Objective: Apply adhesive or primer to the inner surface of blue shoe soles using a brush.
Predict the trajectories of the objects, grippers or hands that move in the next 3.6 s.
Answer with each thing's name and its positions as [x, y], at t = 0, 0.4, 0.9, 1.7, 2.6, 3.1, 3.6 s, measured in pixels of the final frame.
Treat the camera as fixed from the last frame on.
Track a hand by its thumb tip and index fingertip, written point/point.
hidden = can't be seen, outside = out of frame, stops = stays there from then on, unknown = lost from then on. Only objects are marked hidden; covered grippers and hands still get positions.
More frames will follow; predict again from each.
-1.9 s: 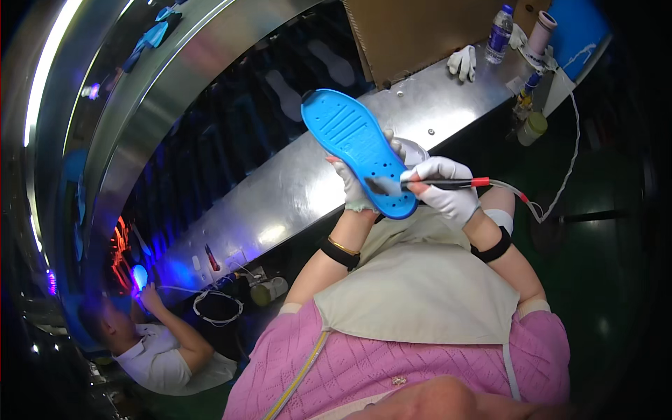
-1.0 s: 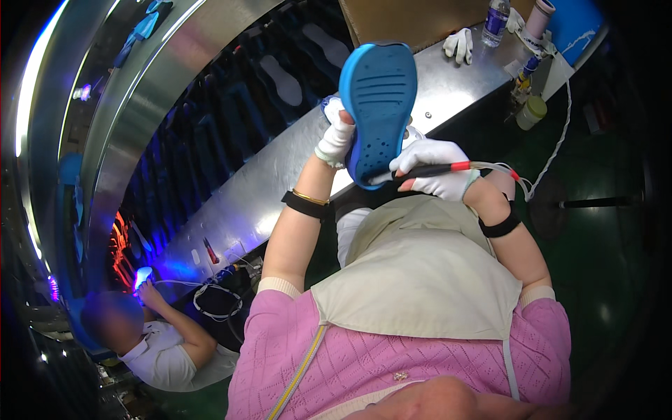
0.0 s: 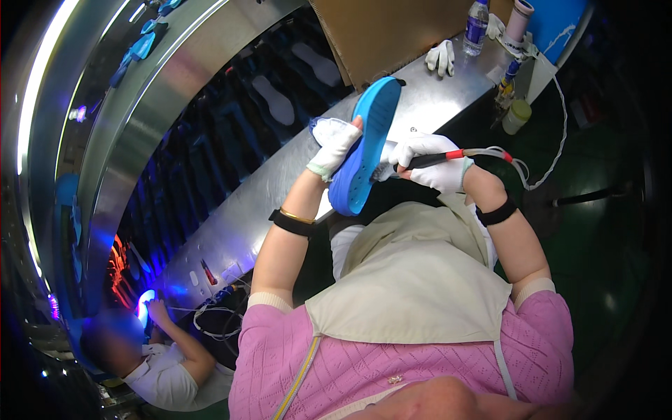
blue shoe sole: [365, 145] [338, 155] [380, 174] [355, 143] [373, 122] [368, 112] [398, 123]
black and red glue brush with hose: [417, 162] [421, 143] [412, 153] [413, 182] [419, 197] [420, 176] [412, 174]
left hand: [357, 118]/[371, 129] [312, 136]/[350, 127] [345, 156]/[386, 146] [319, 137]/[359, 119] [338, 142]/[384, 114] [329, 130]/[378, 105] [352, 113]/[387, 118]
right hand: [407, 174]/[407, 168] [410, 150]/[412, 136] [392, 156]/[393, 150] [399, 183]/[397, 179] [399, 194]/[404, 187] [402, 184]/[405, 177] [399, 189]/[399, 172]

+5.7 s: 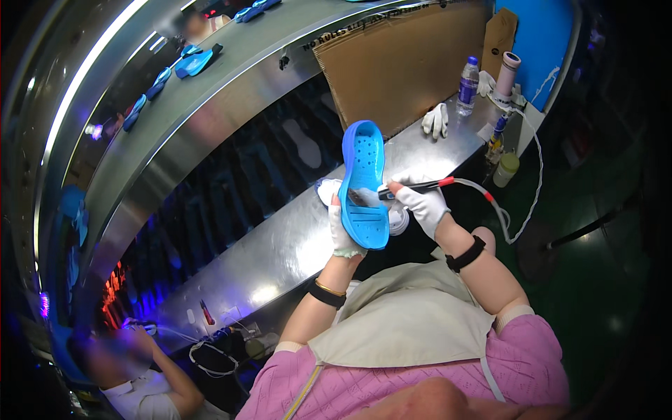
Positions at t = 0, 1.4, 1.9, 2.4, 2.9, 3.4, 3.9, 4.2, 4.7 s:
blue shoe sole: [364, 185] [290, 4] [290, 4] [290, 4] [290, 4] hidden hidden hidden hidden
blue shoe sole: [196, 62] [196, 62] [184, 48] [164, 79] [339, 274] [377, 245] [365, 245] [357, 247] [360, 233]
black and red glue brush with hose: [403, 190] [450, 160] [447, 181] [444, 177] [428, 206] [407, 195] [388, 229] [390, 250] [413, 247]
left hand: [329, 196]/[362, 180] [264, 20]/[262, 20] [222, 62]/[215, 61] [108, 103]/[113, 87] [297, 209]/[343, 203] [327, 214]/[367, 196] [320, 212]/[355, 194] [317, 207]/[366, 199] [331, 234]/[379, 218]
right hand: [389, 187]/[390, 185] [470, 153]/[459, 152] [450, 170]/[446, 176] [433, 181]/[435, 168] [414, 211]/[416, 199] [385, 201]/[391, 189] [375, 232]/[374, 222] [379, 251]/[379, 244] [398, 250]/[399, 244]

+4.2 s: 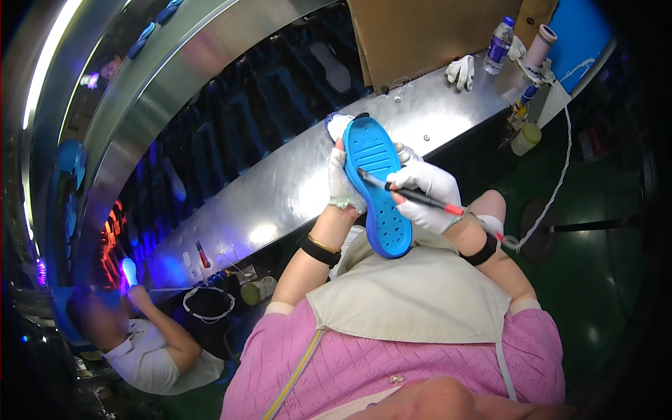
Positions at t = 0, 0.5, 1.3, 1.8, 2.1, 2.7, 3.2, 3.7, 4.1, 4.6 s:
blue shoe sole: [378, 186] [381, 172] [358, 137] [396, 148] [392, 153] [372, 111] [401, 166] [401, 164] [388, 151] [392, 137]
black and red glue brush with hose: [410, 194] [432, 195] [428, 192] [422, 197] [427, 190] [455, 151] [452, 141] [437, 165] [433, 184] [448, 163]
left hand: [334, 139]/[388, 136] [346, 169]/[399, 159] [312, 147]/[380, 121] [379, 120]/[406, 136] [392, 121]/[405, 138] [330, 99]/[370, 97] [371, 145]/[409, 141] [362, 145]/[401, 134] [350, 139]/[386, 121] [352, 138]/[396, 123]
right hand: [398, 194]/[400, 186] [417, 195]/[418, 190] [414, 199]/[417, 186] [406, 209]/[411, 201] [411, 200]/[417, 196] [443, 162]/[444, 152] [435, 139]/[438, 132] [417, 165]/[418, 159] [417, 186]/[416, 176] [433, 163]/[431, 161]

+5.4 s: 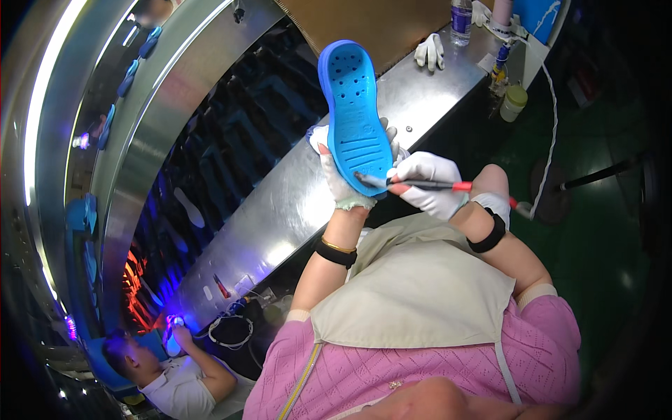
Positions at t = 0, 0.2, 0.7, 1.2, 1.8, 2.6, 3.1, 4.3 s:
blue shoe sole: [355, 119] [358, 118] [381, 125] [394, 146] [365, 130] [364, 136] [362, 144] [368, 164]
black and red glue brush with hose: [415, 184] [415, 177] [411, 179] [412, 167] [415, 174] [399, 156] [418, 155] [410, 134]
left hand: [315, 144]/[363, 116] [315, 138]/[368, 115] [330, 123]/[377, 123] [361, 125]/[380, 140] [327, 139]/[378, 128] [325, 159]/[371, 138] [322, 161]/[365, 141] [319, 180]/[380, 163]
right hand: [395, 188]/[397, 180] [394, 187]/[395, 179] [395, 195]/[395, 177] [405, 187]/[398, 173] [392, 180]/[391, 177] [383, 150]/[383, 146] [399, 158]/[399, 149] [396, 147]/[398, 135]

